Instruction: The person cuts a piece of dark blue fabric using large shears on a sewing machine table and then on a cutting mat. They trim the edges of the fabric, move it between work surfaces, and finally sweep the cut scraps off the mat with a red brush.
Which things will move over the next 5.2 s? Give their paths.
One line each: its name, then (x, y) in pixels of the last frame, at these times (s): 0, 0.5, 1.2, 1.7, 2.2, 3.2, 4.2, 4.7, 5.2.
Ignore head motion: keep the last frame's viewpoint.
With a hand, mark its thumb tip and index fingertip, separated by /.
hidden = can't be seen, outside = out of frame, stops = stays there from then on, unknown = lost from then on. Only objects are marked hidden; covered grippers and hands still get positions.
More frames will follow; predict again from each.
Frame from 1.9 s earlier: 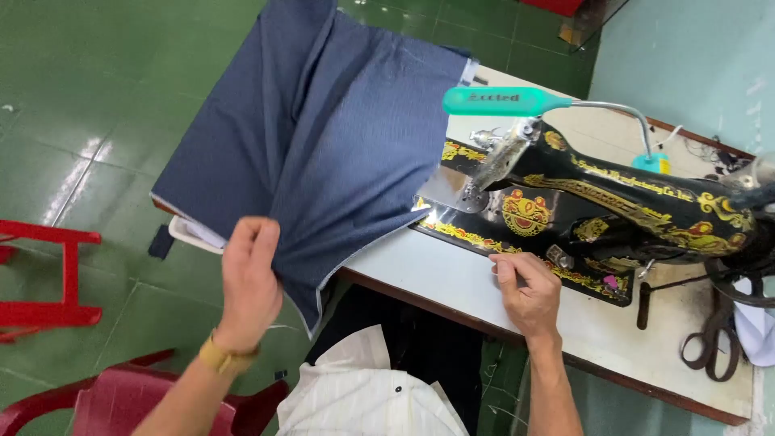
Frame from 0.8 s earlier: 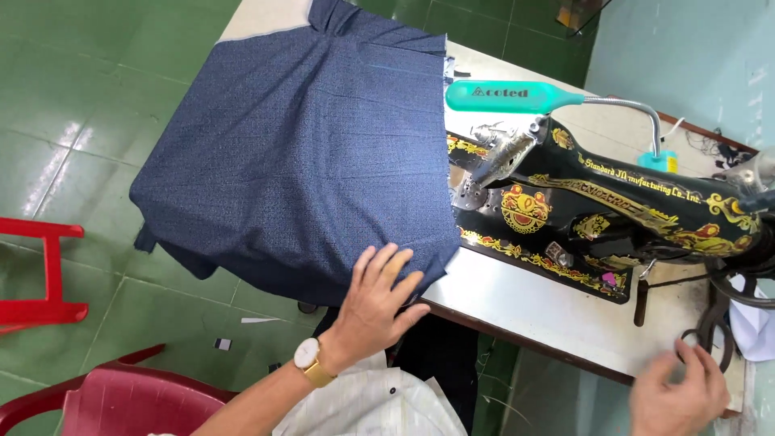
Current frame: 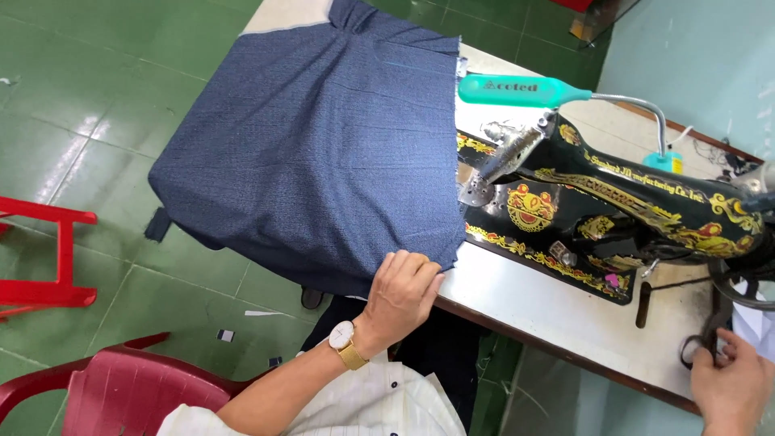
dark blue fabric garment piece: (321, 157) (323, 150) (334, 146) (327, 139) (327, 139) (318, 145) (313, 142) stops
large black tailor's shears: (716, 321) (721, 344) (519, 353) (472, 318) (507, 325) (502, 319) (470, 305) (455, 288) (451, 280)
left hand: (442, 275)/(435, 275) (442, 269)/(429, 273) (420, 254)/(400, 278) (418, 252)/(401, 276) (442, 290)/(435, 277) (366, 236)/(355, 199) (442, 281)/(434, 282) stops
right hand: (704, 351)/(721, 335) (720, 392)/(747, 359) (543, 422)/(500, 386) (499, 377)/(460, 345) (528, 388)/(494, 352) (526, 389)/(499, 358) (486, 374)/(473, 349) (465, 352)/(463, 326) (453, 341)/(456, 319)

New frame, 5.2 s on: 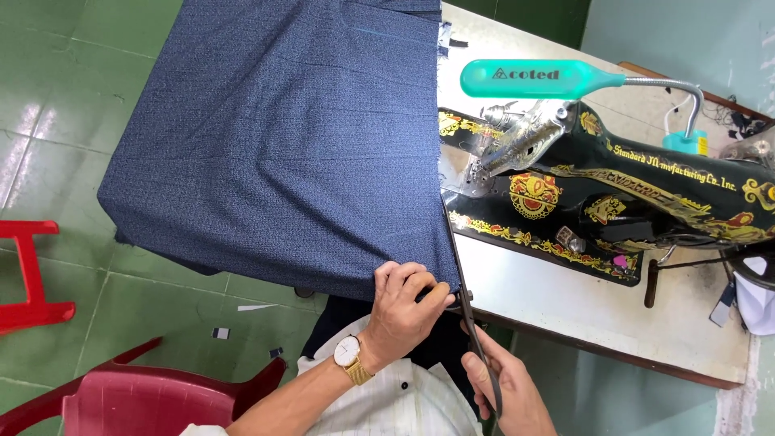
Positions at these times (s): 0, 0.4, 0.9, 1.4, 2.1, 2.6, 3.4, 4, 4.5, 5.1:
large black tailor's shears: (467, 308) (464, 311) (468, 309) (461, 267) (448, 227) (446, 221) (446, 224) (445, 203) (444, 193) (442, 168)
left hand: (452, 293)/(443, 291) (452, 294)/(444, 292) (446, 296)/(441, 294) (444, 303)/(441, 298) (439, 301)/(437, 303) stops
right hand: (465, 350)/(463, 320) (454, 355)/(456, 324) (471, 352)/(459, 329) (469, 301)/(462, 338) (448, 258)/(451, 293) (444, 248)/(443, 282) (432, 256)/(439, 283) (439, 226)/(443, 261) (429, 221)/(449, 248) (433, 190)/(440, 225)

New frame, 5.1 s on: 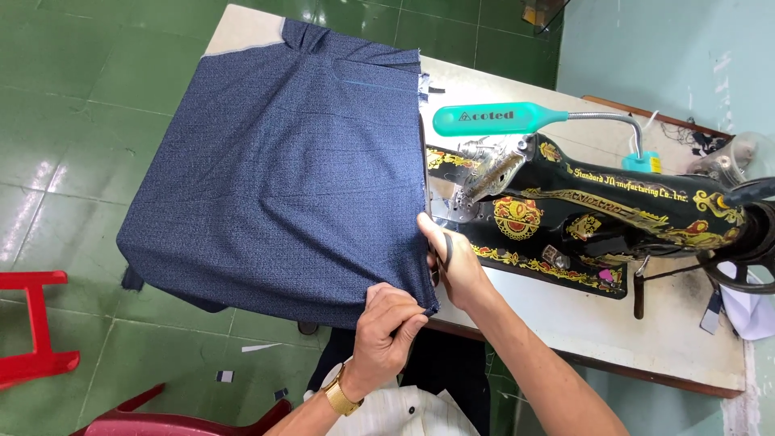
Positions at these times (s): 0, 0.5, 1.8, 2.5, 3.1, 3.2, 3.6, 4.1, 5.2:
dark blue fabric garment piece: (291, 179) (291, 180) (293, 178) (287, 197) (281, 210) (292, 215) (294, 223) (295, 215) (304, 188)
large black tailor's shears: (426, 194) (425, 195) (427, 183) (430, 244) (418, 253) (417, 254) (410, 250) (412, 248) (433, 258)
left hand: (425, 317)/(424, 319) (423, 317)/(422, 319) (420, 314)/(418, 318) (362, 269)/(349, 243) (362, 288)/(353, 257) (371, 304)/(359, 272) (374, 326)/(362, 305) (370, 282)/(348, 294) (381, 94)/(361, 93)
right hand: (420, 214)/(429, 246) (411, 218)/(424, 243) (415, 204)/(423, 239) (426, 292)/(429, 264) (409, 308)/(416, 271) (411, 307)/(417, 271) (409, 303)/(416, 268) (407, 301)/(415, 267) (419, 303)/(431, 273)

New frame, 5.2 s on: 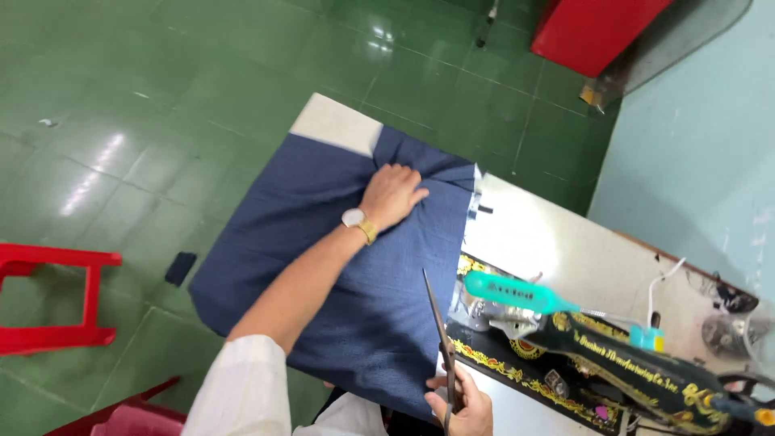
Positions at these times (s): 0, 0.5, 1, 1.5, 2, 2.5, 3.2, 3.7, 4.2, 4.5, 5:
dark blue fabric garment piece: (345, 260) (334, 257) (41, 114) outside outside outside outside outside outside outside outside
large black tailor's shears: (446, 351) (394, 280) outside outside outside outside outside outside outside outside outside
left hand: (428, 193)/(411, 187) (338, 209)/(317, 230) outside outside outside outside outside outside outside outside outside
right hand: (425, 393)/(441, 364) (389, 340)/(395, 314) (1, 61)/(48, 42) outside outside outside outside outside outside outside outside

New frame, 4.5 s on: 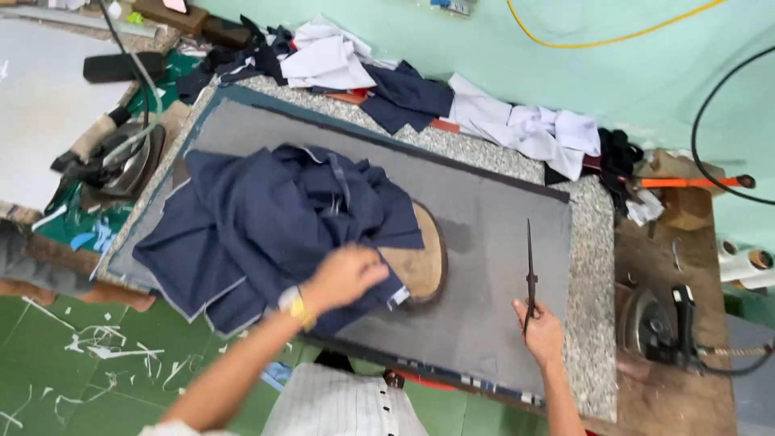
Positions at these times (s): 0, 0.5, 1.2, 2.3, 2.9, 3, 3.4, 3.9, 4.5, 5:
dark blue fabric garment piece: (276, 236) (283, 240) (283, 240) (283, 240) (283, 240) (283, 240) (298, 236) (337, 230) (330, 258) (270, 222)
large black tailor's shears: (530, 279) (527, 262) (572, 238) (567, 245) stops
round tan pressing cushion: (412, 252) (412, 252) (410, 251) (531, 156) stops
left hand: (385, 271)/(373, 276) (432, 307)/(432, 326) (412, 281)/(402, 292) (482, 262)/(480, 249) (360, 161)/(344, 148) (365, 152)/(351, 140) (341, 183)/(336, 178) (327, 239)/(319, 243) (345, 206)/(336, 208) (186, 100)/(192, 93)
right hand: (516, 304)/(522, 307) (513, 287)/(517, 295) (556, 257)/(563, 266) (549, 270)/(564, 271) (419, 243)/(411, 253) (409, 236)/(401, 247) (406, 209)/(396, 231) (472, 238)/(467, 255) (430, 277)/(431, 295) (353, 276)/(375, 290)

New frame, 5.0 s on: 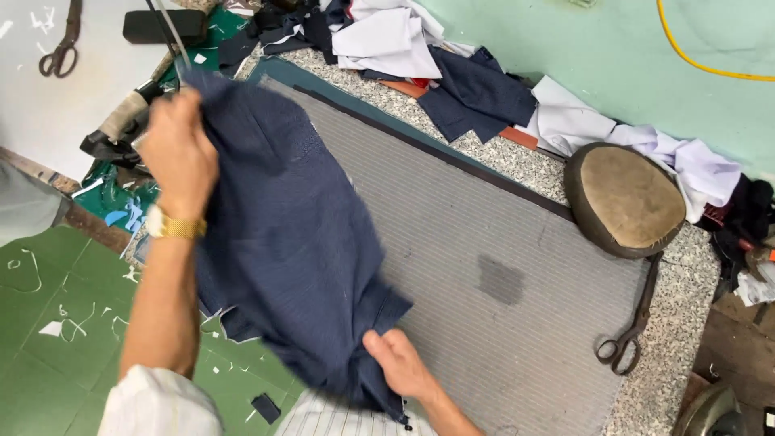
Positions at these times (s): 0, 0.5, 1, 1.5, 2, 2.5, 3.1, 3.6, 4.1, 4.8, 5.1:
dark blue fabric garment piece: (291, 242) (340, 261) (337, 261) (342, 256) (303, 260) (336, 255) (337, 254) (336, 248) (335, 247) (325, 249) (321, 260)
left hand: (198, 112)/(206, 101) (368, 154)/(364, 137) (370, 154)/(363, 144) (385, 141)/(381, 141) (283, 96)/(284, 91) (374, 129)/(374, 129) (399, 133)/(391, 135) (417, 131)/(407, 110) (425, 165)/(422, 135) (426, 217)/(423, 188) (419, 269)/(412, 240)
right hand: (369, 335)/(392, 354) (418, 349)/(439, 373) (422, 345)/(426, 367) (411, 335)/(417, 363) (370, 365)/(373, 387) (415, 358)/(409, 381) (439, 343)/(431, 366) (473, 354)/(474, 360) (410, 323)/(421, 294) stops

